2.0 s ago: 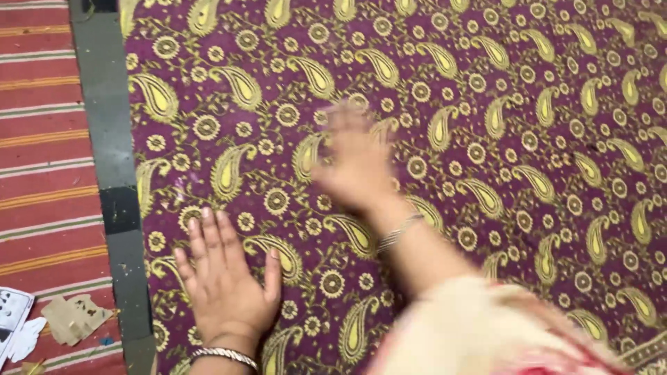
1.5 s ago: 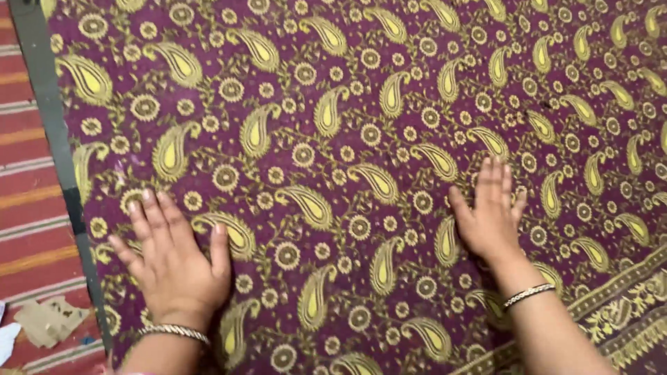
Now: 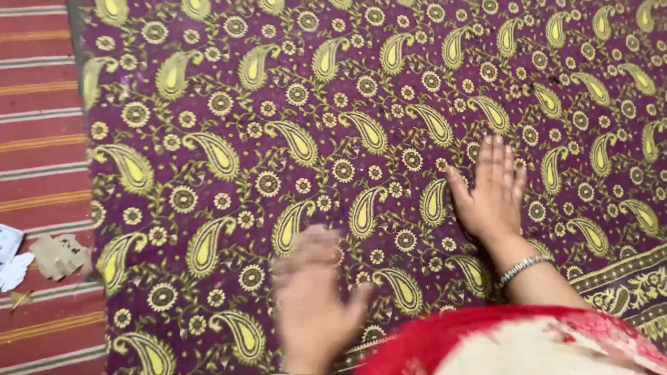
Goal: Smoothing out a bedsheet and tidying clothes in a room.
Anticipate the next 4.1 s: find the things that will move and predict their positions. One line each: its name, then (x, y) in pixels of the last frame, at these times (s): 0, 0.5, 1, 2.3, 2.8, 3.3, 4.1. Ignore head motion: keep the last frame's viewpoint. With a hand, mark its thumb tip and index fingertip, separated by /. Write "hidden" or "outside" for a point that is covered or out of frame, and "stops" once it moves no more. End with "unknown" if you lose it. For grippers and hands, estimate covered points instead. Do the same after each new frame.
purple paisley bedsheet: (365, 135) (459, 154) (529, 164) outside outside outside (629, 12)
left hand: (363, 289)/(318, 241) (313, 326)/(271, 325) (508, 296)/(453, 259) (654, 120)/(626, 79) (658, 113)/(625, 73) (651, 107)/(621, 65) (638, 99)/(613, 59)
right hand: (451, 169)/(492, 139) (565, 288)/(614, 265) (599, 288)/(647, 265) outside outside outside outside

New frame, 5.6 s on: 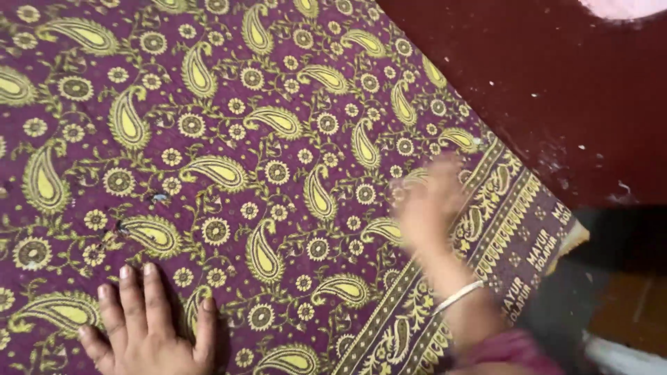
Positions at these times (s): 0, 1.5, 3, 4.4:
purple paisley bedsheet: (240, 156) (109, 185) outside hidden
left hand: (208, 295)/(145, 263) (184, 314)/(112, 283) outside unknown
right hand: (406, 186)/(418, 165) (143, 246)/(159, 182) (117, 255)/(130, 180) unknown

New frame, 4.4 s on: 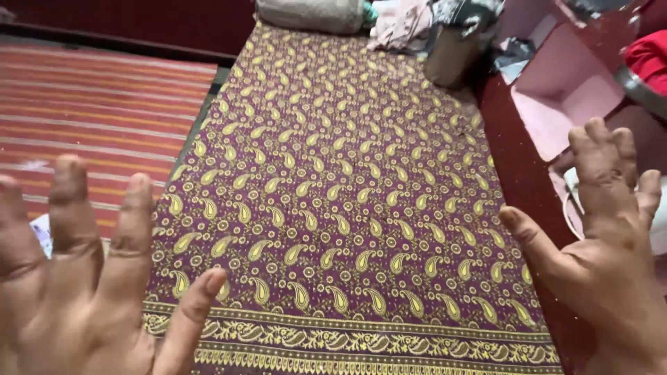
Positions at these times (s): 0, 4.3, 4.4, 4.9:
left hand: (211, 280)/(143, 185) outside outside (301, 10)/outside
right hand: (505, 221)/(574, 136) outside outside (337, 2)/outside

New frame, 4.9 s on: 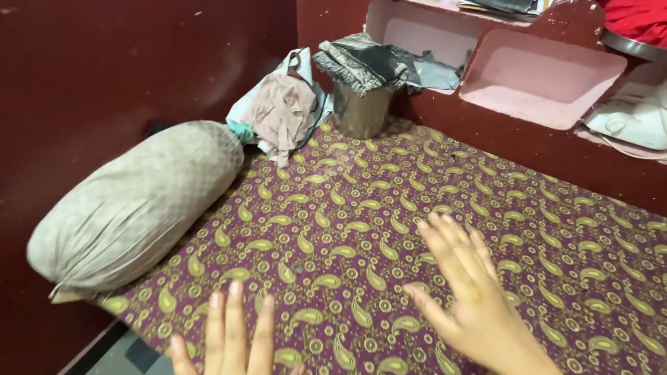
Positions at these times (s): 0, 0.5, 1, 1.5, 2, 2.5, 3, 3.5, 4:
purple paisley bedsheet: (417, 250) (417, 250) (359, 230) (355, 223) (345, 211) (341, 219) (349, 215) (352, 212) (347, 216)
left hand: (290, 342)/(264, 297) (305, 247)/(283, 211) (264, 217)/(239, 205) (251, 232)/(220, 222) (249, 221)/(214, 219) (249, 215)/(208, 220) (234, 217)/(199, 222) (275, 192)/(253, 180) (177, 247)/(139, 265)
right hand: (407, 284)/(423, 221) (378, 245)/(387, 201) (336, 184)/(338, 159) (364, 140)/(368, 129) (267, 218)/(245, 210) (224, 208)/(228, 201) (266, 193)/(272, 174) (266, 198)/(266, 175) (261, 192)/(267, 174)

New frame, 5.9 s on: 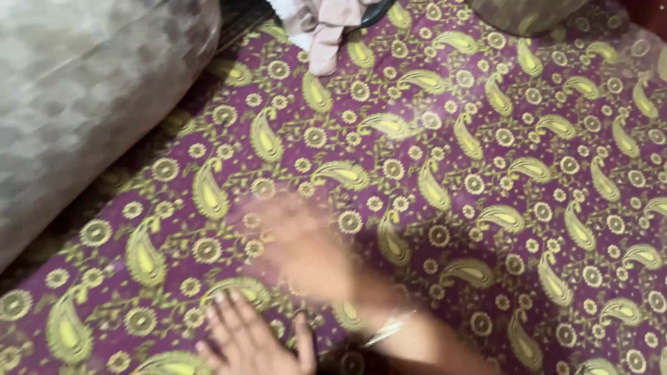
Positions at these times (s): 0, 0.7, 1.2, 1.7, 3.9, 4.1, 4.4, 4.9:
purple paisley bedsheet: (438, 208) (432, 330) (375, 360) outside outside stops
left hand: (294, 320)/(228, 301) (296, 374)/(226, 343) outside outside unknown
right hand: (300, 255)/(286, 229) (319, 372)/(343, 317) outside/(363, 325) outside unknown

